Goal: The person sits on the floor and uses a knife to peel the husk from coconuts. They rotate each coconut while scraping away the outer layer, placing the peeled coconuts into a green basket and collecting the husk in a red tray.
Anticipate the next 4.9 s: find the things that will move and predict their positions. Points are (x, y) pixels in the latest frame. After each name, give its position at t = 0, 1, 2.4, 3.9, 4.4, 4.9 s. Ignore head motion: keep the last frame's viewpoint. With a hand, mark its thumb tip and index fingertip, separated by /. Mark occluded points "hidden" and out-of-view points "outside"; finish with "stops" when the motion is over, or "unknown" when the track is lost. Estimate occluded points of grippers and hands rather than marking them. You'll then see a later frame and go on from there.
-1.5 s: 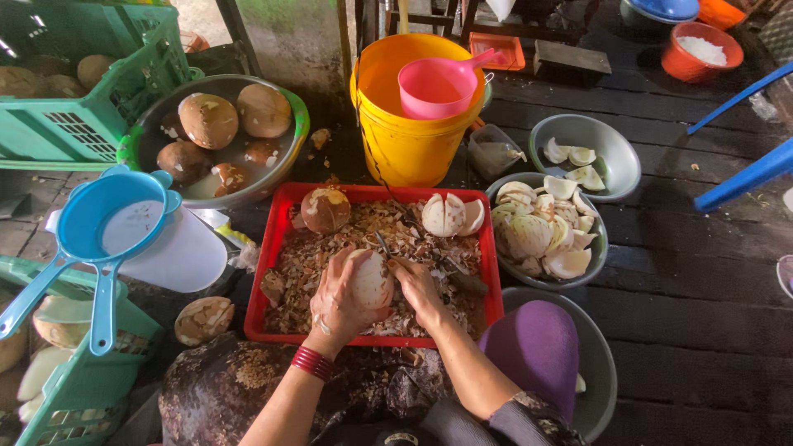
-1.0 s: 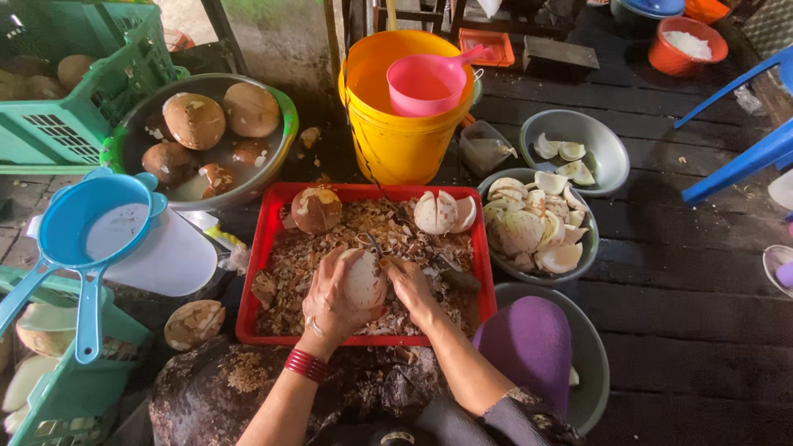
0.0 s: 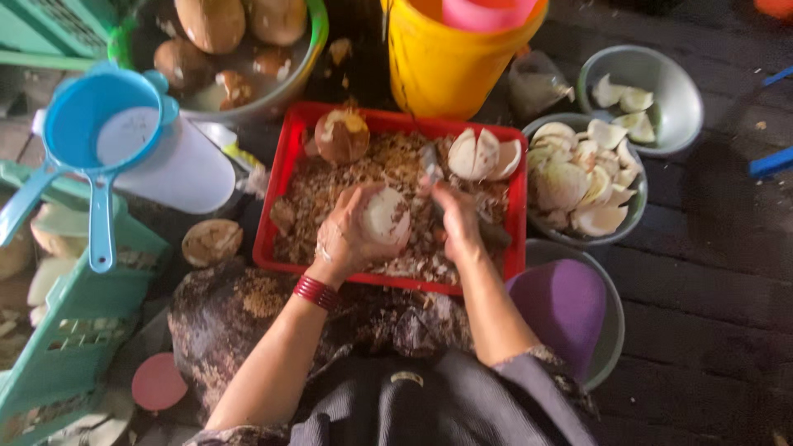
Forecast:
white peeled coconut: (384, 217) (395, 207) (397, 204) (394, 201) (394, 204) (398, 210)
small peeling knife: (430, 165) (415, 167) (414, 171) (417, 172) (418, 180) (433, 164)
left hand: (401, 247)/(380, 186) (407, 234)/(385, 173) (406, 236)/(398, 169) (406, 237)/(395, 167) (407, 238)/(393, 167) (410, 240)/(399, 171)
right hand: (433, 190)/(421, 187) (422, 186)/(408, 183) (420, 189)/(412, 185) (421, 195)/(413, 184) (423, 192)/(414, 184) outside

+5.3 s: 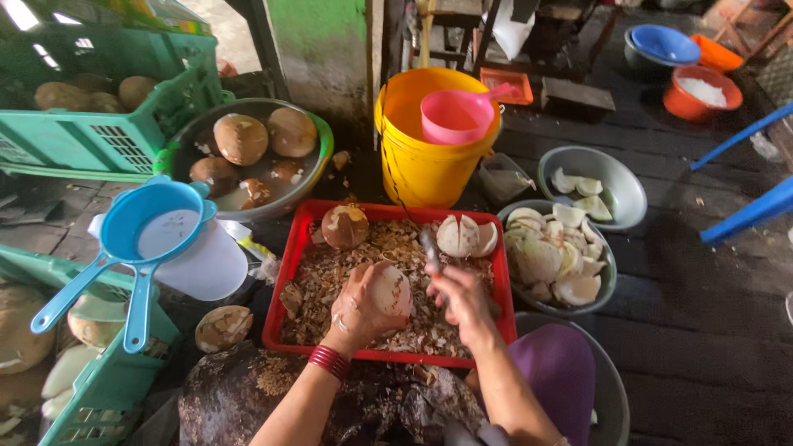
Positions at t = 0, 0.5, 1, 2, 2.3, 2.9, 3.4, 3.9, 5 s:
white peeled coconut: (389, 292) (389, 292) (383, 294) (384, 295) (380, 304) (386, 296) (391, 300) (390, 299) (354, 292)
small peeling knife: (430, 245) (470, 255) (401, 266) (385, 279) (379, 284) (411, 263) (419, 262) (415, 266) hidden
left hand: (404, 325)/(387, 263) (404, 324)/(386, 265) (404, 313)/(386, 263) (406, 312)/(394, 270) (405, 321)/(386, 268) (398, 321)/(381, 263) (401, 330)/(384, 267) (406, 319)/(386, 266) (364, 300)/(338, 264)
right hand: (431, 275)/(425, 275) (493, 278)/(468, 271) (411, 281)/(410, 272) (399, 290)/(397, 285) (390, 291)/(395, 283) (422, 283)/(411, 282) (421, 281)/(410, 277) (411, 281)/(404, 273) (468, 274)/(459, 259)

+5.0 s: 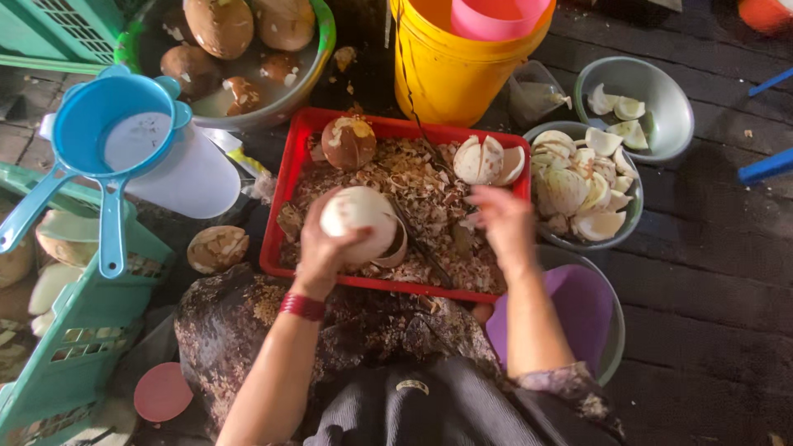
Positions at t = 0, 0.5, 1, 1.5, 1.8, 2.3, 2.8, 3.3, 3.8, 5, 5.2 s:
white peeled coconut: (358, 223) (314, 215) (304, 217) (306, 220) (305, 217) (316, 218) (325, 215) (325, 214) (325, 218) (325, 215) (326, 222)
large long-bladed knife: (456, 180) (456, 180) (464, 197) (470, 211) (479, 227) (427, 195) (384, 207) (401, 240) (489, 240) (456, 263) (496, 265)
left hand: (369, 233)/(339, 189) (252, 221)/(302, 194) (244, 222)/(294, 193) (244, 223)/(294, 192) (242, 221)/(291, 190) (261, 214)/(299, 190) (273, 213)/(316, 191) stops
right hand: (484, 209)/(476, 192) (488, 224)/(501, 207) (463, 239)/(466, 213) (475, 231)/(483, 203) (474, 247)/(502, 206) (450, 241)/(479, 195) (421, 243)/(417, 222) (454, 281)/(448, 274) (501, 287)/(547, 246) (491, 290)/(494, 272) (522, 282)/(503, 287)

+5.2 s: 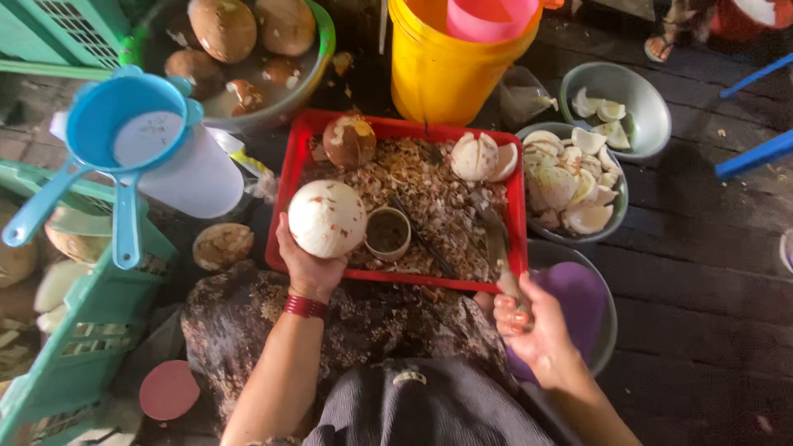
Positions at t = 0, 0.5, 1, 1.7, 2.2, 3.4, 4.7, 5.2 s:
white peeled coconut: (327, 218) (328, 217) (324, 210) (325, 215) (266, 197) (93, 55) (340, 213) (329, 205)
large long-bladed knife: (497, 245) (500, 188) (370, 192) (357, 229) (263, 215) (359, 172) (351, 213) (349, 202)
left hand: (279, 214)/(315, 192) (278, 214)/(318, 191) (275, 209)/(316, 186) (279, 210)/(308, 192) (184, 192)/(262, 163) (141, 77)/(49, 5) (294, 208)/(334, 193) (295, 206)/(315, 192)
right hand: (516, 273)/(498, 280) (477, 270)/(503, 215) (409, 255)/(402, 232) (378, 269)/(376, 250) (344, 247)/(343, 235) (391, 221)/(389, 216) (379, 265)/(378, 266) (369, 237)/(380, 222)

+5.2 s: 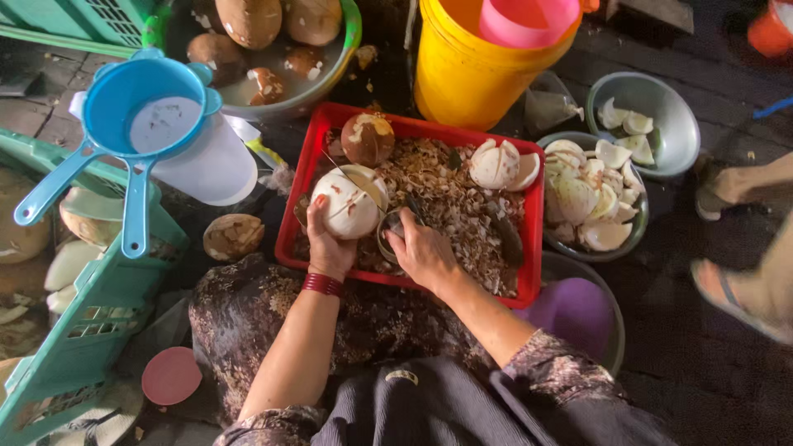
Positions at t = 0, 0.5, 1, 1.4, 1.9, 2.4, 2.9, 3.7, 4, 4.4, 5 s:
white peeled coconut: (349, 202) (370, 199) (372, 208) (376, 201) (409, 223) (422, 245) (422, 242) (430, 249) (436, 269) (509, 291) (648, 306)
large long-bladed knife: (372, 202) (426, 192) (430, 170) (390, 197) (466, 184) stops
left hand: (316, 201)/(336, 187) (320, 193)/(360, 177) (346, 211)/(349, 174) (356, 220)/(346, 181) (361, 203)/(404, 196) (429, 260)/(411, 207) (430, 268)/(410, 212) (400, 246)/(408, 206) (416, 283)/(420, 229) (396, 283)/(403, 242) (463, 279)/(452, 234)
right hand: (388, 237)/(400, 222) (438, 244)/(439, 236) (449, 255)/(443, 240) (416, 255)/(428, 251) (423, 277)/(444, 200) (432, 285)/(437, 212) (436, 260)/(429, 225) (455, 277)/(443, 255) (454, 288)/(466, 243) (512, 293)/(499, 260) (650, 301)/(655, 293)

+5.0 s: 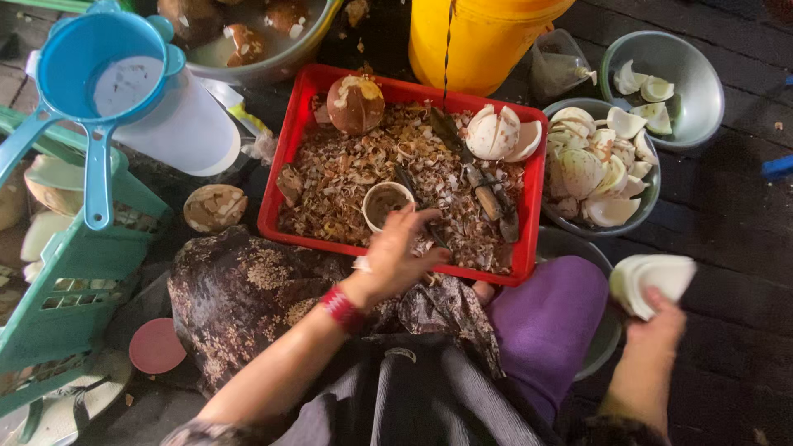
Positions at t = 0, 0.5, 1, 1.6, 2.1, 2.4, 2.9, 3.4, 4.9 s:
thin black peeler: (424, 217) (424, 217) (419, 184) (427, 166) (420, 171) (429, 166) (432, 195) hidden hidden
partly peeled brown coconut: (243, 43) (243, 43) (243, 43) (230, 31) (222, 22) (236, 19) (344, 101) (380, 208) (393, 202)
left hand: (447, 258)/(438, 210) (351, 199)/(337, 169) (288, 60)/(279, 39) (264, 65)/(260, 62) (176, 27)/(209, 4) (196, 20)/outside (344, 147)/(352, 93) (394, 241)/(378, 193) (413, 239)/(380, 169)
right hand: (653, 279)/(659, 270) (493, 210)/(485, 200) (438, 215)/(440, 197) (441, 199)/(443, 191) (440, 201)/(439, 196) (444, 194)/(447, 184) (431, 216)/(435, 206) (473, 176)/(472, 163) (411, 222)/(418, 177)

